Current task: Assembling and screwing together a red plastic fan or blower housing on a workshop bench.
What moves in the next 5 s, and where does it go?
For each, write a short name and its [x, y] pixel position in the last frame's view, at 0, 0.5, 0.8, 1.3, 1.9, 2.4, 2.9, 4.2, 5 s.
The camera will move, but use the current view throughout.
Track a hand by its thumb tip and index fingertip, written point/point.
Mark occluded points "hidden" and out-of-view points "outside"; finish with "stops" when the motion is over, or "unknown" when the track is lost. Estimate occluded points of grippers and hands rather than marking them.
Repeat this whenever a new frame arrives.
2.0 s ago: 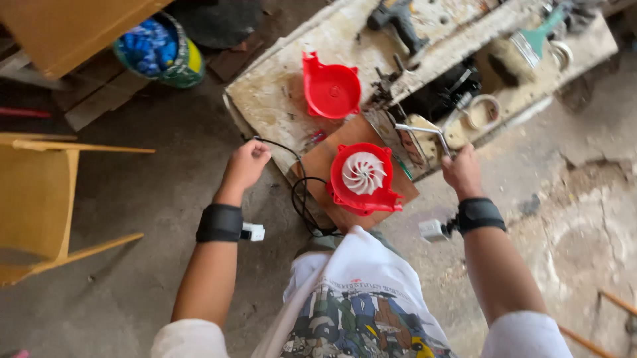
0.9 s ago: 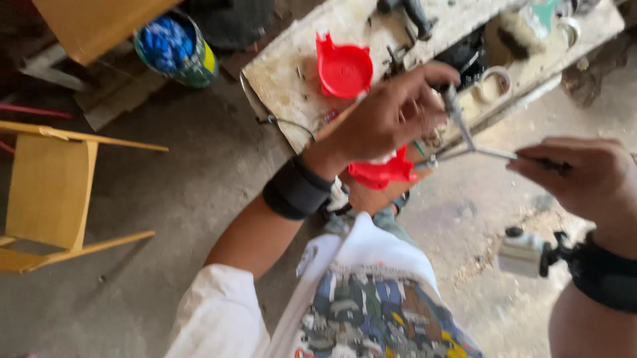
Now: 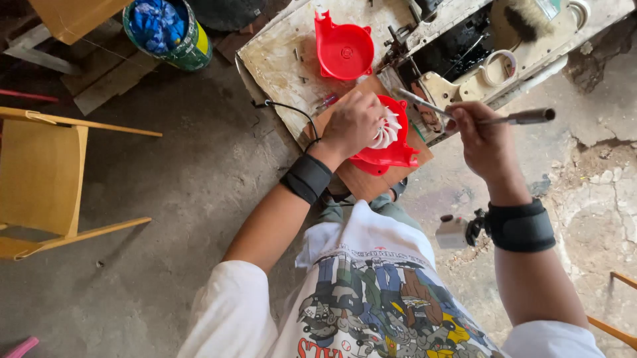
Y-shaped metal socket wrench: [458, 119] [468, 152] [448, 146] [414, 121] [411, 119] [411, 120] [399, 121] [390, 122] [403, 109]
left hand: [386, 122]/[382, 113] [377, 134]/[375, 134] [375, 133]/[376, 127] [368, 131]/[350, 98] [369, 131]/[349, 110] stops
right hand: [457, 114]/[448, 114] [465, 145]/[457, 144] [440, 146]/[438, 138] [404, 129]/[391, 121] [405, 118]/[413, 121] [400, 129]/[391, 120] [400, 133]/[382, 128] [393, 133]/[373, 128] [388, 117]/[397, 115]

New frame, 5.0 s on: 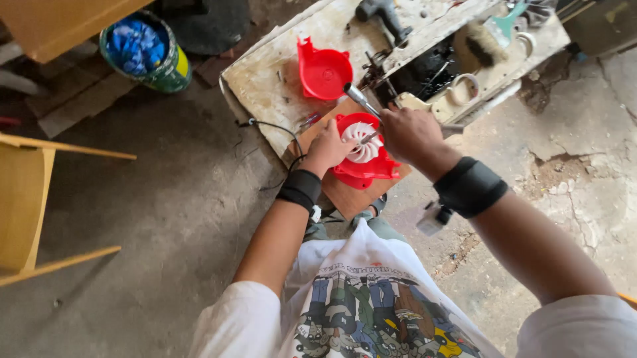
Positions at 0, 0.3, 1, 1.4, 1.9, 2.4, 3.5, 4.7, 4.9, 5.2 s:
left hand: [356, 142]/[334, 124] [360, 144]/[344, 105] [368, 150]/[357, 124] [362, 154]/[358, 118] [365, 154]/[358, 120] [366, 154]/[359, 121] [367, 156]/[357, 122] [366, 149]/[361, 118] stops
right hand: [379, 132]/[387, 130] [391, 140]/[389, 134] [388, 137]/[386, 133] [396, 138]/[388, 133] [383, 140]/[376, 139] [384, 140]/[369, 137] [400, 137]/[385, 130] [401, 133]/[383, 125] [398, 134]/[381, 129] [390, 138]/[380, 135]

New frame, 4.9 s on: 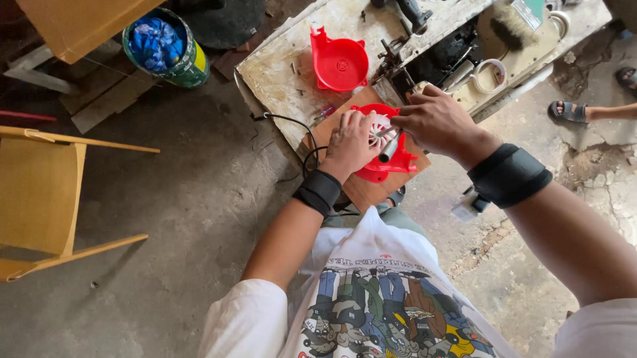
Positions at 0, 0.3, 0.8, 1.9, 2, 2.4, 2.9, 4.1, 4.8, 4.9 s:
Y-shaped metal socket wrench: [409, 121] [403, 124] [407, 125] [442, 128] [453, 131] [449, 147] [442, 144] [414, 126] [443, 131] [443, 139]
left hand: [379, 143]/[373, 111] [377, 145]/[374, 112] [379, 145]/[373, 112] [378, 147]/[374, 111] [378, 144]/[378, 113] [378, 140]/[377, 134] [377, 141]/[379, 126] [378, 148]/[371, 120] [377, 145]/[377, 119] [376, 141]/[378, 130]
right hand: [411, 129]/[393, 124] [401, 134]/[391, 131] [406, 134]/[389, 133] [419, 130]/[427, 130] [432, 133]/[437, 133] [432, 144]/[431, 141] [422, 141]/[426, 142] [401, 129]/[412, 131] [437, 143]/[420, 127] [433, 145]/[424, 134]

